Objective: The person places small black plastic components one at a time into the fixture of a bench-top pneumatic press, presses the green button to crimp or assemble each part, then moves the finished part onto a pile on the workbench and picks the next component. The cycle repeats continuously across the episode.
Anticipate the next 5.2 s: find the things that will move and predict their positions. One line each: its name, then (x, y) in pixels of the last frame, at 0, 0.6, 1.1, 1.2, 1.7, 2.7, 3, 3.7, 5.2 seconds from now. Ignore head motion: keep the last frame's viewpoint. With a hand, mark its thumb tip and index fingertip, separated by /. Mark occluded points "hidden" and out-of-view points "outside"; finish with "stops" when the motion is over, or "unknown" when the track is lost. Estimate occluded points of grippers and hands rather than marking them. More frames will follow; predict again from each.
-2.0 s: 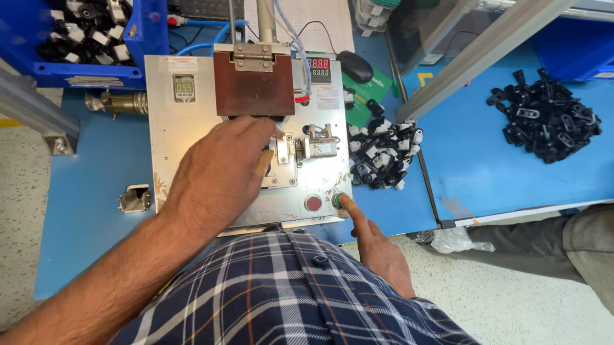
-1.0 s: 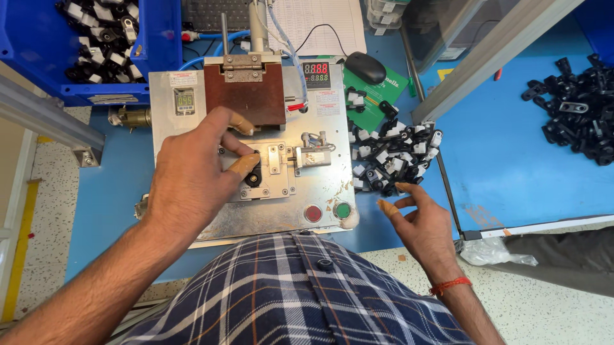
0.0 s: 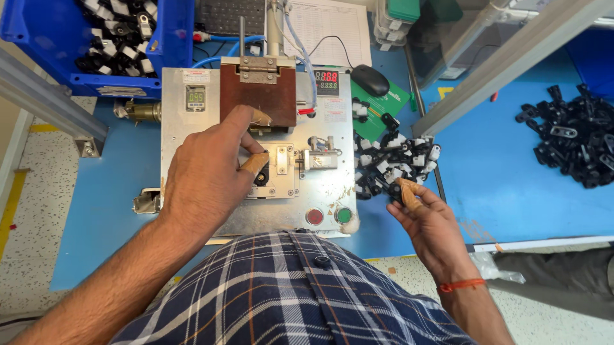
black plastic component with white clip: (396, 192) (346, 260) (336, 250) (338, 255) (303, 226) (257, 170) stops
left hand: (257, 161)/(254, 129) (255, 182)/(252, 143) (261, 170)/(262, 126) (263, 169)/(263, 124) (261, 162)/(272, 120) (135, 98)/(121, 49) unknown
right hand: (408, 198)/(402, 182) (326, 258)/(343, 218) (342, 246)/(335, 229) (352, 251)/(348, 232) (302, 214)/(315, 209) (276, 175)/(297, 163) (297, 259)/(336, 213) (317, 265)/(351, 217) (377, 219)/(407, 206)

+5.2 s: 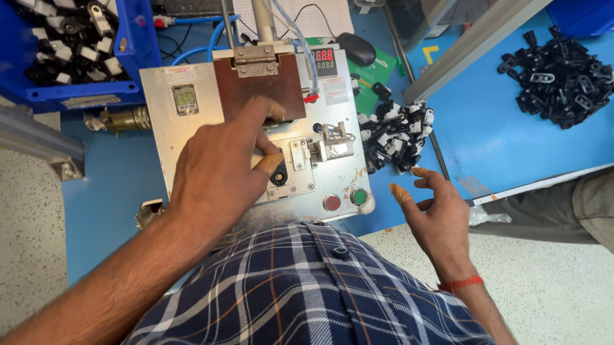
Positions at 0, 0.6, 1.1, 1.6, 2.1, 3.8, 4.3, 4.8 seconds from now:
black plastic component with white clip: (278, 171) (278, 171) (278, 171) (278, 171) (278, 171) (128, 170) hidden hidden
black plastic component with white clip: hidden (379, 157) (406, 154) (383, 228) (383, 236) (279, 160) stops
left hand: (275, 159)/(274, 123) (273, 158)/(282, 113) (277, 154)/(282, 104) (289, 174)/(277, 129) (297, 187)/(282, 134) (127, 179)/(106, 129) (54, 100)/outside (250, 188)/(250, 158)
right hand: (392, 191)/(415, 174) (379, 168)/(384, 151) (419, 159)/(413, 149) (371, 238)/(361, 184) (380, 251)/(363, 190) (268, 153)/(274, 138) (336, 204)/(361, 181) (338, 243)/(366, 190)

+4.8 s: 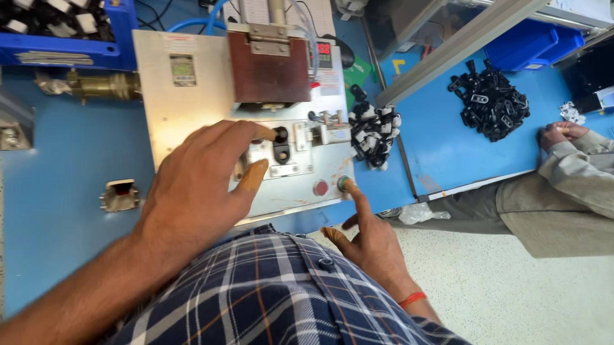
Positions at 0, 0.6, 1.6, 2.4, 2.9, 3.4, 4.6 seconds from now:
black plastic component with white clip: hidden hidden (389, 152) (380, 156) (365, 218) (350, 220) (285, 146)
left hand: (262, 166)/(263, 136) (290, 140)/(296, 114) (287, 134)/(276, 95) (280, 142)/(275, 103) (293, 155)/(294, 118) (295, 151)/(304, 107) (112, 69)/(84, 14)
right hand: (324, 230)/(350, 181) (358, 216)/(347, 175) (390, 160)/(392, 147) (375, 161)/(384, 139) (361, 228)/(347, 180) (338, 227)/(343, 193) (275, 136)/(287, 126)

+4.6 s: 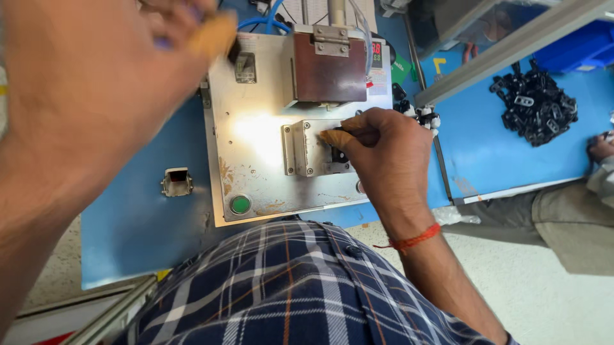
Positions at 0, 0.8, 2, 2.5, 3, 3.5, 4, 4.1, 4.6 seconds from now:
black plastic component with white clip: hidden hidden hidden hidden (409, 165) (405, 159) (422, 175) (422, 186) (396, 221)
left hand: (209, 74)/(194, 27) (173, 52)/outside (341, 143)/(344, 125) (336, 136)/(330, 110) (341, 134)/(334, 109) (340, 135)/(331, 101) (337, 138)/(333, 114) (335, 139)/(336, 115) (350, 149)/(343, 127)
right hand: (332, 137)/(344, 128) (365, 211)/(388, 185) (378, 230)/(387, 183) (413, 194)/(424, 151) (421, 173)/(428, 161) (405, 177)/(400, 160) (417, 185)/(429, 168) (415, 197)/(423, 178) (385, 231)/(386, 185)

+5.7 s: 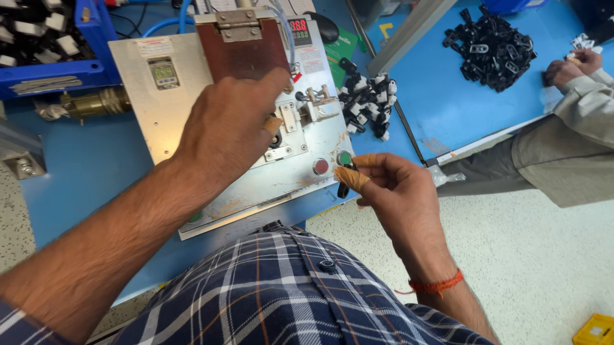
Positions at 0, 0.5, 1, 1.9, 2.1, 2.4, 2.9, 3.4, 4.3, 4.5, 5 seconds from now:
black plastic component with white clip: (344, 182) (280, 126) stops
black plastic component with white clip: hidden hidden hidden hidden hidden hidden hidden (397, 119) (393, 118) (393, 134) (380, 168)
left hand: (271, 120)/(277, 92) (106, 39)/outside outside (280, 124)/(284, 105) (275, 124)/(285, 100) (274, 116)/(282, 91) (281, 112)/(274, 91) (280, 113)/(270, 78) (285, 115)/(264, 76) (287, 113)/(268, 72) (311, 132)/(297, 99)
right hand: (351, 178)/(354, 168) (276, 123)/(284, 109) (292, 130)/(302, 116) (327, 203)/(348, 153) (333, 210)/(347, 153) (341, 207)/(349, 151) (360, 188)/(353, 144) (390, 145)/(395, 132) (388, 119)/(394, 110) (400, 129)/(390, 121) (374, 178)/(357, 141)

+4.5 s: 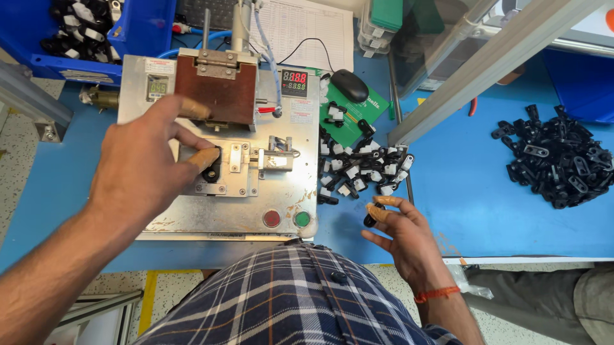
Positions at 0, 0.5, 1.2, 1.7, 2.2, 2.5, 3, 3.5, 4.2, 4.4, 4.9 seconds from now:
black plastic component with white clip: (211, 167) (211, 167) (211, 167) (205, 163) (115, 187) (64, 200) hidden hidden hidden hidden hidden
black plastic component with white clip: (372, 216) (321, 249) (276, 259) (240, 257) (204, 169) stops
left hand: (212, 157)/(202, 113) (215, 185)/(206, 147) (197, 172)/(190, 134) (201, 160)/(188, 125) (26, 68)/outside (46, 189)/(54, 144) (2, 47)/outside (160, 174)/(168, 145) (199, 160)/(202, 140) (201, 159)/(202, 130) (206, 158)/(198, 120)
right hand: (381, 213)/(376, 200) (308, 258)/(309, 210) (277, 261)/(279, 244) (239, 255)/(256, 238) (186, 162)/(208, 153) (183, 152)/(198, 141) (245, 229)/(284, 208) (256, 272)/(298, 220) (297, 271)/(305, 221) (310, 268)/(305, 218) (355, 237)/(387, 213)

